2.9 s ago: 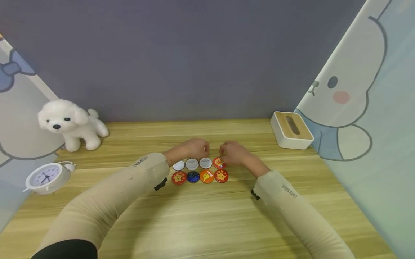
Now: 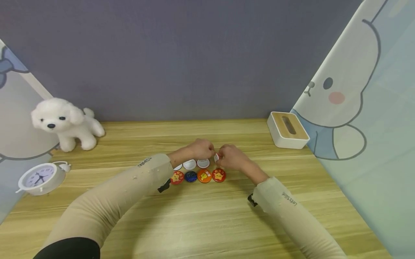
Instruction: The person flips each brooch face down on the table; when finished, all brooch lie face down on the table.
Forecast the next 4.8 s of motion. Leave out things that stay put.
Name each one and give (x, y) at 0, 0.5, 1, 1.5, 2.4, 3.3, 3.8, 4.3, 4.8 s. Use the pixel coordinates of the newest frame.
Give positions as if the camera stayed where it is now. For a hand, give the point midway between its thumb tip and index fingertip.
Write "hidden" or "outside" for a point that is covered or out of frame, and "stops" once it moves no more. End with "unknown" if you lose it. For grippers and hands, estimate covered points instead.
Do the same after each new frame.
left hand: (213, 156) (213, 158) (213, 158) (214, 157) (213, 158) (214, 158) (214, 156) (204, 148) (171, 165)
right hand: (219, 166) (222, 163) (222, 159) (223, 159) (224, 161) (224, 161) (224, 161) (223, 157) (197, 162)

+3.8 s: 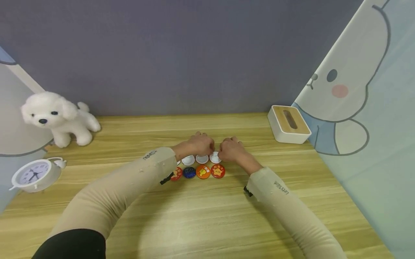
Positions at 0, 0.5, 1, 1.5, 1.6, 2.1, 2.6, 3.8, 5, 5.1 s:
left hand: (212, 152) (202, 145) (168, 163) (166, 176) (167, 176) (167, 178) (167, 177) (171, 177) (169, 174) (168, 172)
right hand: (223, 157) (222, 153) (195, 159) (179, 177) (179, 179) (176, 183) (178, 180) (177, 172) (181, 173) (181, 173)

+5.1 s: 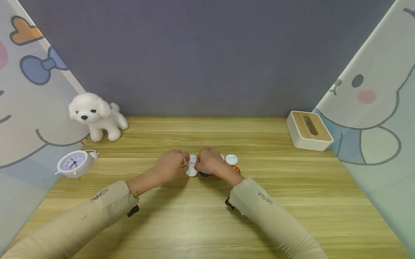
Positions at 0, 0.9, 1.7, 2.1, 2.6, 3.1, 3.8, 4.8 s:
left hand: (185, 168) (184, 171) (183, 172) (181, 172) (182, 171) (183, 167) (198, 172) (200, 174)
right hand: (197, 171) (200, 172) (199, 173) (198, 172) (198, 172) (200, 164) (210, 169) (208, 177)

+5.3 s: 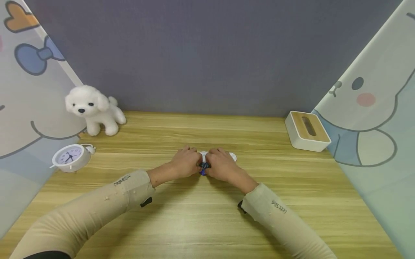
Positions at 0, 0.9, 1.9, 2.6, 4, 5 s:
left hand: (198, 173) (198, 171) (201, 167) (198, 168) (201, 165) (199, 165)

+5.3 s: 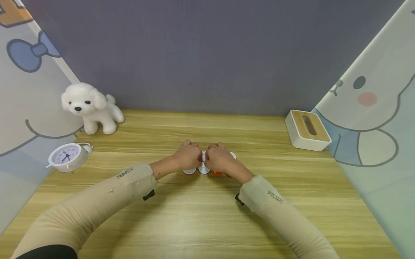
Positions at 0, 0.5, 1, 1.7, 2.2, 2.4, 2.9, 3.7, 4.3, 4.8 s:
left hand: (199, 166) (197, 166) (200, 170) (200, 169) (201, 160) (205, 164) (213, 169) (212, 174) stops
right hand: (207, 167) (208, 167) (210, 171) (208, 170) (220, 163) (226, 164) (223, 171) (221, 174) (222, 171) (216, 180)

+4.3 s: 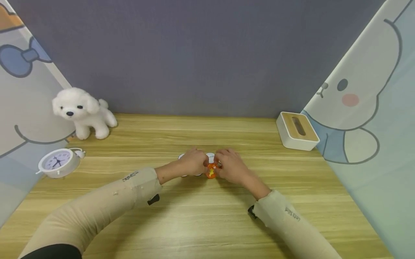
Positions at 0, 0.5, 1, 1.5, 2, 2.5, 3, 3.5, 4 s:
left hand: (207, 175) (206, 173) (208, 171) (208, 167) (211, 167) (209, 170) stops
right hand: (215, 172) (209, 181) (211, 179) (216, 174) (217, 171) (219, 172) (219, 169) stops

